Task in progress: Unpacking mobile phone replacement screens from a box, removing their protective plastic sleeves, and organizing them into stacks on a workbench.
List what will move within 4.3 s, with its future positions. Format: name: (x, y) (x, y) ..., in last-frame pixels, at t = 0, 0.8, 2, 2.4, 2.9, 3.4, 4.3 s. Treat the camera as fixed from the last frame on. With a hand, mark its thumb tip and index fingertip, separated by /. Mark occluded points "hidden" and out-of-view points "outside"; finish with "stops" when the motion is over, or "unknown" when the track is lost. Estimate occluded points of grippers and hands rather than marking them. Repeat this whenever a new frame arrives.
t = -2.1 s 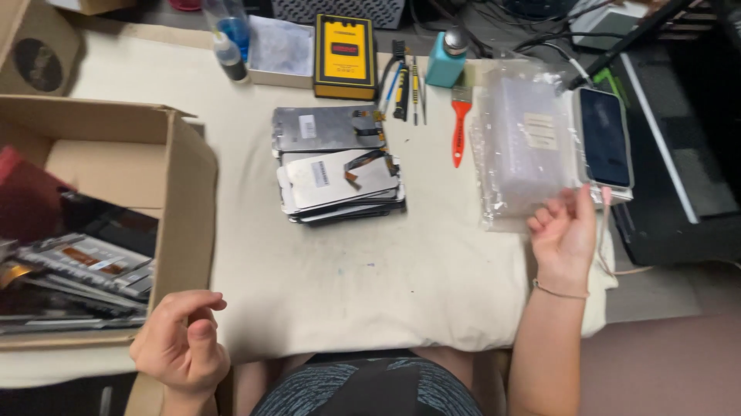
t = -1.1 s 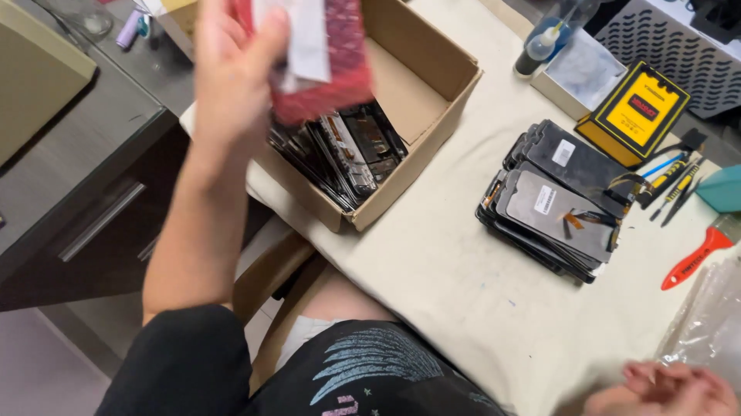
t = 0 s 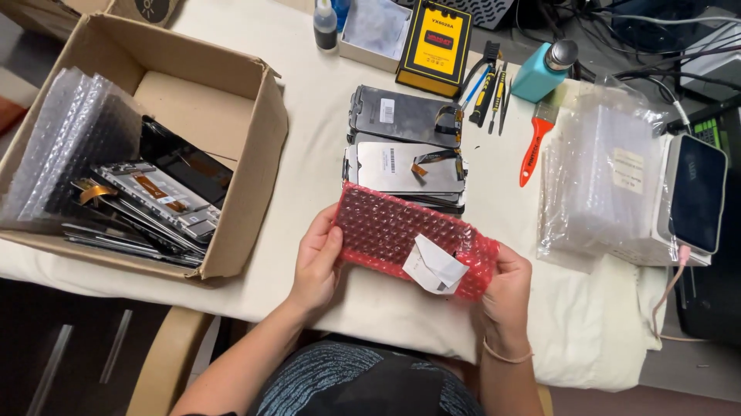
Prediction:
red bubble-wrap sleeve: (417, 240) (363, 256) (360, 258) (413, 280) (628, 162) stops
copper-backed phone screen with black rectangular pattern: hidden (494, 193) (412, 165) (412, 165) (417, 164) (422, 161) (421, 148)
left hand: (334, 226)/(348, 201) (335, 218)/(332, 186) (337, 231)/(305, 200) (388, 211)/(380, 167) (382, 194)/(382, 137) (389, 191)/(376, 154) (398, 156)/(429, 123)
right hand: (455, 254)/(465, 240) (542, 229)/(559, 230) (412, 270)/(430, 232) (418, 321)/(441, 259) (582, 174)/(672, 153) (434, 194)/(448, 172) (411, 214)/(422, 180)

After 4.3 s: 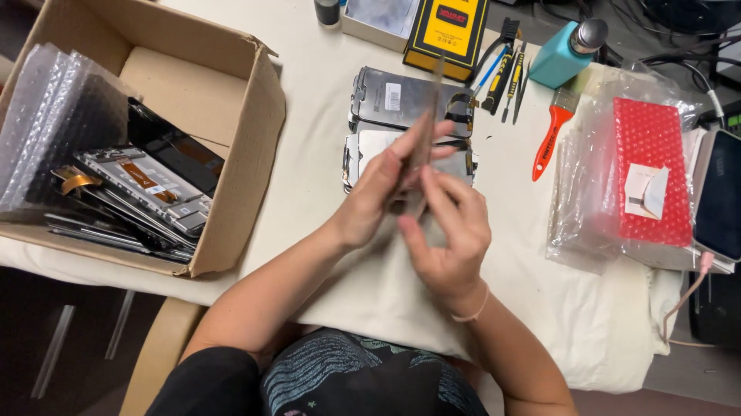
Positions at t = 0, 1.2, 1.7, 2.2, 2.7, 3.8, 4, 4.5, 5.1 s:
copper-backed phone screen with black rectangular pattern: (426, 139) (476, 188) (466, 191) (472, 202) (473, 194) (485, 168) (484, 167) (468, 186) (450, 132)
left hand: (400, 150)/(435, 111) (448, 149)/(518, 193) (447, 150)/(516, 203) (452, 158)/(522, 210) (458, 166)/(486, 231) (477, 184)/(483, 155) (477, 185)/(483, 152) (438, 140)/(511, 188) (460, 176)/(445, 99)
right hand: (412, 212)/(426, 175) (537, 144)/(544, 140) (539, 135)/(535, 131) (554, 148)/(544, 151) (504, 149)/(508, 158) (512, 153)/(519, 150) (510, 155)/(518, 149) (526, 144)/(527, 141) (556, 141)/(572, 124)

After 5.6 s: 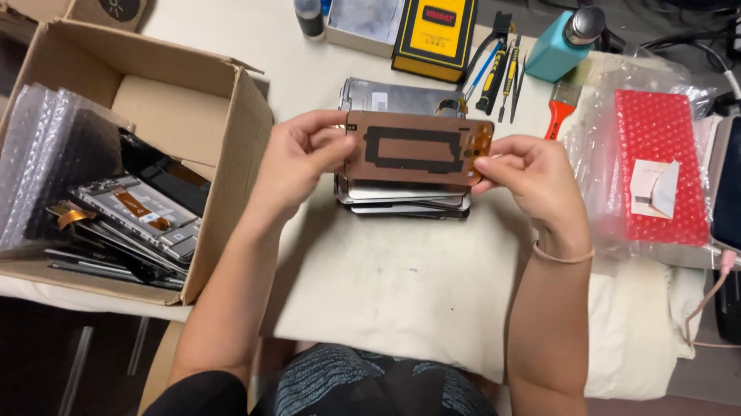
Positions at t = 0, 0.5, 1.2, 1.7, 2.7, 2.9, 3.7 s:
copper-backed phone screen with black rectangular pattern: (417, 148) (405, 161) stops
black phone screen with orange flex cable: (164, 165) (164, 165) (187, 194) (175, 164) stops
clear bubble-wrap sleeve: hidden hidden hidden (103, 117) (417, 321) (442, 344) (394, 310)
plain copper-backed phone screen: hidden hidden hidden hidden (426, 311) (442, 334) (505, 282)
left hand: (351, 131)/(357, 118) (324, 192)/(310, 156) (126, 197)/(154, 165) (62, 139)/(72, 125) (425, 378)/(455, 249) (431, 382)/(461, 291) (399, 235)/(446, 207)
right hand: (479, 164)/(479, 154) (475, 147)/(488, 191) (348, 280)/(339, 242) (365, 268)/(354, 228) (462, 349)/(439, 328) (469, 348)/(443, 337) (543, 326)/(549, 326)

